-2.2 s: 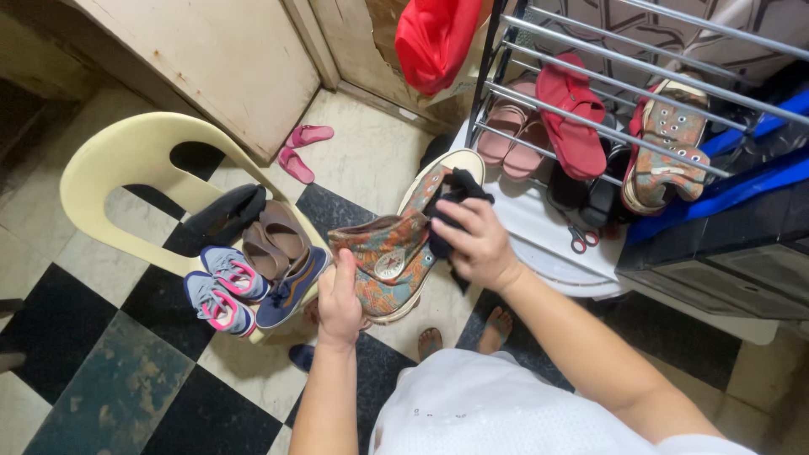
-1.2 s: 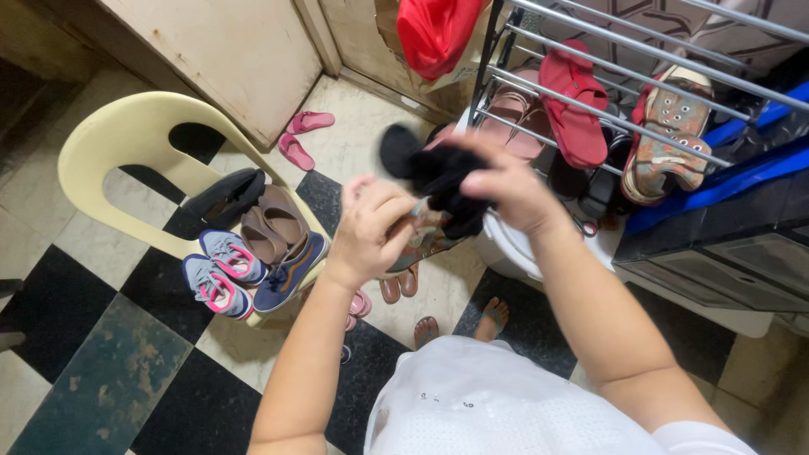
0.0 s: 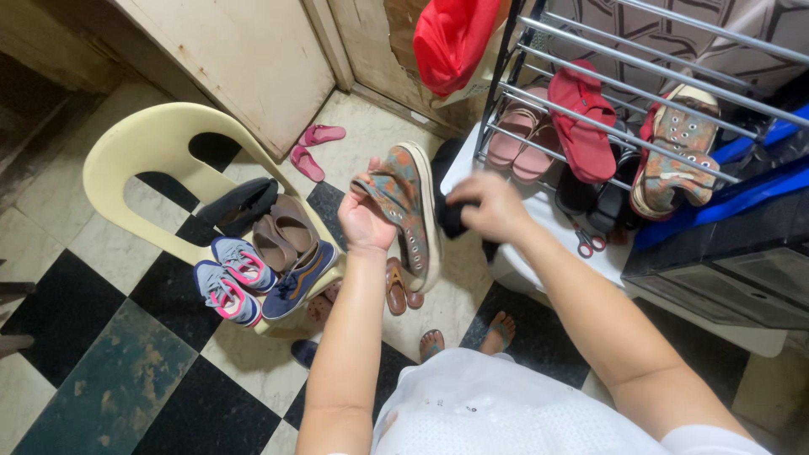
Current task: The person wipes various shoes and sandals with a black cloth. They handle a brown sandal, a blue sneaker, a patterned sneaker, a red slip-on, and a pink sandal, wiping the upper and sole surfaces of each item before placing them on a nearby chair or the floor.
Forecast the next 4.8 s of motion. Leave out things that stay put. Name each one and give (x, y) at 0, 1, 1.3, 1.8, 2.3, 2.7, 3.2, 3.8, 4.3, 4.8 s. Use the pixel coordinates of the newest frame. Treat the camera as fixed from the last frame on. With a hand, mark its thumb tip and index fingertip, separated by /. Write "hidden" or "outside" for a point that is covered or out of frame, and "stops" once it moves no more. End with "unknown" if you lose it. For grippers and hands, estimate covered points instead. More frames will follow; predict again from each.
patterned high-top sneaker: (407, 212) (402, 188) (419, 202) (405, 172) (404, 226) (403, 266) (385, 330) (391, 267) (356, 234) (356, 234)
black cloth: (453, 215) (450, 246) (429, 139) (498, 249) (487, 199) (479, 285) (414, 326) (404, 309) (407, 296) (483, 268)
left hand: (362, 180)/(367, 175) (355, 170)/(358, 166) (363, 178)/(369, 171) (335, 169)/(346, 167) (352, 193)/(365, 192) (326, 253)/(339, 253) (357, 337)/(362, 329) (362, 258)/(360, 260) (374, 250)/(361, 231) (466, 248)/(456, 227)
right hand: (465, 213)/(450, 199) (463, 256)/(444, 233) (445, 167)/(438, 125) (508, 237)/(508, 220) (478, 179)/(470, 162) (471, 278)/(459, 267) (410, 320)/(404, 308) (403, 303)/(401, 292) (409, 292)/(408, 277) (489, 264)/(506, 241)

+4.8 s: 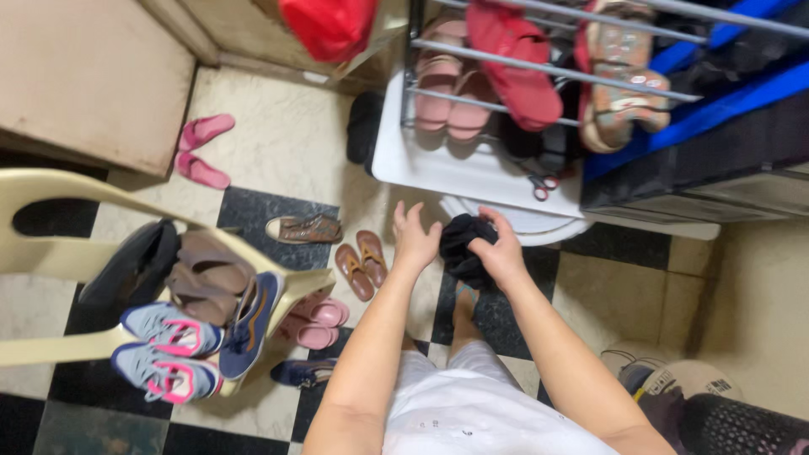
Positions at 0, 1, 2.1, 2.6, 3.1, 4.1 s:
patterned high-top sneaker: (619, 82) (607, 122) (426, 219) (384, 231) (408, 245) (397, 310)
black cloth: (465, 249) (548, 215) (470, 150) (491, 143) (523, 125) (336, 252)
left hand: (438, 227)/(419, 206) (568, 163)/(588, 134) (372, 212)/(386, 207) (312, 243)/(332, 242) (332, 247)/(331, 234) (244, 234)/(260, 252)
right hand: (471, 244)/(481, 210) (536, 188)/(541, 164) (479, 174)/(470, 141) (504, 160)/(479, 130) (530, 122)/(520, 84) (370, 264)/(331, 235)

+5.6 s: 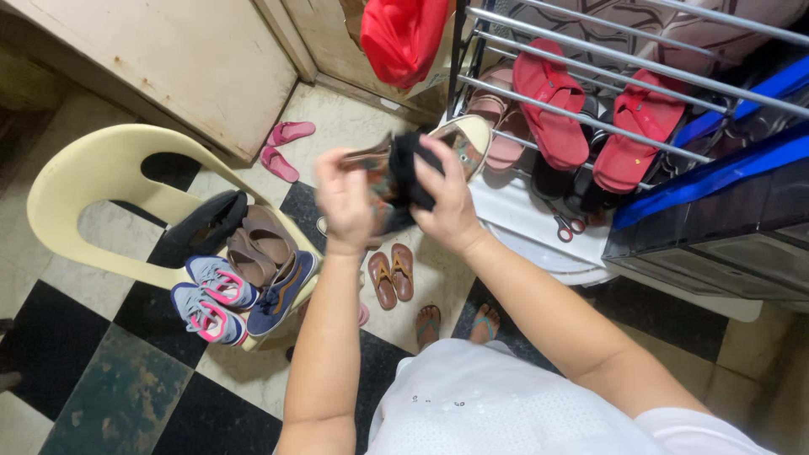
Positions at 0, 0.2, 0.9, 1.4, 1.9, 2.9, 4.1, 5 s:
patterned high-top sneaker: (407, 174) (381, 201) (375, 233) (368, 271) (374, 231) (353, 228) stops
black cloth: (412, 171) (492, 163) (429, 176) (418, 268) (430, 281) (514, 249) (466, 202) (423, 227)
red flip-flop: (551, 104) (551, 104) (551, 104) (551, 104) (551, 104) (551, 104) (470, 177) (456, 187)
left hand: (358, 172)/(353, 160) (329, 196)/(323, 188) (320, 226)/(312, 217) (353, 267)/(345, 262) (366, 236)/(363, 232) (504, 202)/(497, 200) (440, 243)/(433, 211) (422, 245)/(417, 233)
right hand: (422, 205)/(413, 164) (490, 176)/(485, 154) (456, 185)/(440, 156) (432, 269)/(414, 250) (441, 283)/(425, 266) (521, 259)/(534, 235) (480, 226)/(471, 206) (442, 263)/(416, 241)

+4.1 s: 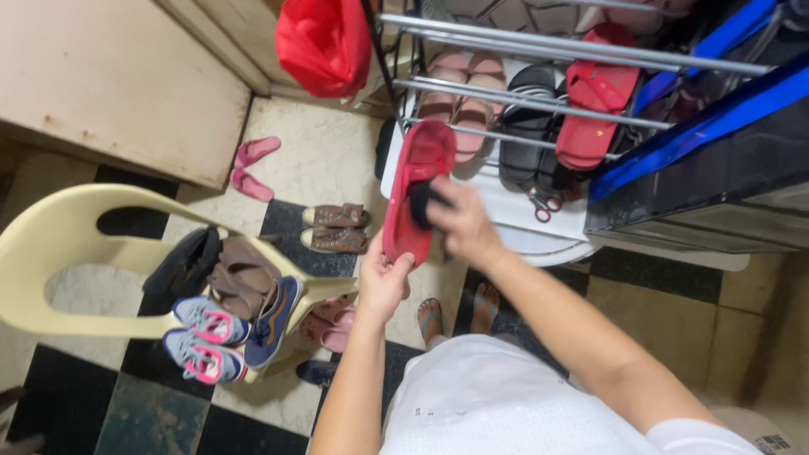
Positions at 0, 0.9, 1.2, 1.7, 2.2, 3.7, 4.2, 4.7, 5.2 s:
black cloth: (427, 205) (383, 246) (420, 183) (472, 137) (420, 182) (457, 146) (435, 184) (375, 182) (421, 223)
red flip-flop: (417, 190) (403, 205) (405, 254) (408, 226) (395, 220) (389, 197) (374, 243) (384, 225) (341, 224)
left hand: (409, 254)/(395, 221) (389, 262)/(381, 250) (399, 277)/(389, 250) (377, 277)/(365, 248) (381, 272)/(366, 242) (386, 296)/(365, 248) (352, 234)/(367, 219) (377, 214)/(366, 190) (326, 225)/(316, 210)
right hand: (447, 227)/(433, 209) (411, 279)/(378, 264) (434, 210)/(415, 193) (484, 157)/(480, 126) (431, 208)/(413, 189) (466, 149)/(453, 112) (432, 177)/(423, 144) (386, 212)/(365, 195) (427, 222)/(404, 207)

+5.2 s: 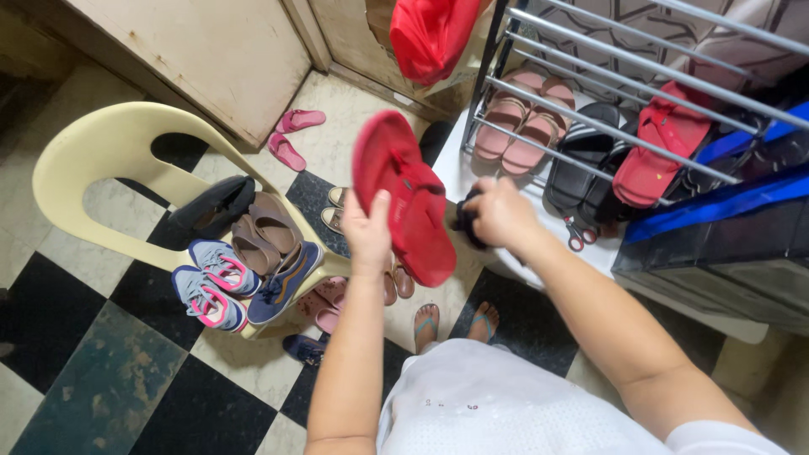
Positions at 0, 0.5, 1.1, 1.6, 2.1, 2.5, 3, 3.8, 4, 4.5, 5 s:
black cloth: (470, 220) (462, 235) (460, 274) (430, 331) (456, 318) (471, 305) (570, 307) (532, 207) (472, 247) (463, 234) (481, 229)
red flip-flop: (403, 197) (386, 164) (356, 214) (405, 275) (354, 231) (365, 225) stops
red flip-flop: (662, 145) (662, 145) (662, 145) (662, 145) (662, 145) (662, 145) (642, 157) (508, 186) (472, 138) (495, 161) (524, 193)
left hand: (386, 195)/(380, 180) (372, 176)/(363, 164) (317, 212)/(310, 201) (409, 302)/(414, 301) (364, 259)/(368, 265) (429, 265)/(421, 257) (592, 214)/(584, 216) (453, 266)/(451, 238) (436, 228)/(429, 197) (458, 251)/(458, 210) (464, 257)/(470, 221)
right hand: (476, 220)/(458, 201) (464, 234)/(444, 210) (463, 244)/(452, 249) (418, 296)/(419, 304) (453, 299)/(452, 299) (479, 279)/(473, 286) (592, 299)/(588, 294) (524, 226)/(541, 193) (470, 283)/(457, 253) (472, 266)/(462, 231) (480, 259)/(480, 220)

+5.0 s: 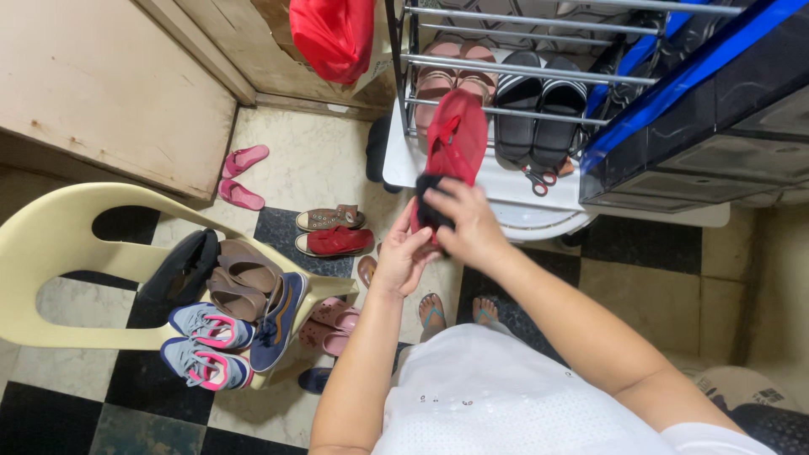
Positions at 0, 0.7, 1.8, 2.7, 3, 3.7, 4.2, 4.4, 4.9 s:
black cloth: (434, 202) (436, 210) (444, 224) (527, 157) (531, 193) (520, 205) (507, 201) (502, 169) (476, 123)
red flip-flop: (453, 154) (468, 140) (443, 178) (459, 187) (462, 189) (464, 207) (459, 225) (454, 216) (456, 192)
left hand: (428, 233)/(424, 198) (429, 227)/(419, 197) (420, 239)/(406, 212) (416, 252)/(411, 226) (406, 254)/(404, 229) (436, 202)/(434, 167) (443, 208)/(434, 193) (430, 194)/(421, 187) (436, 188)/(424, 178)
right hand: (443, 230)/(430, 194) (460, 242)/(433, 218) (454, 255)/(436, 236) (539, 120)/(533, 120) (509, 147)/(504, 151) (487, 170)/(488, 167) (467, 169)/(466, 166) (483, 141)/(491, 132) (488, 167)/(474, 127)

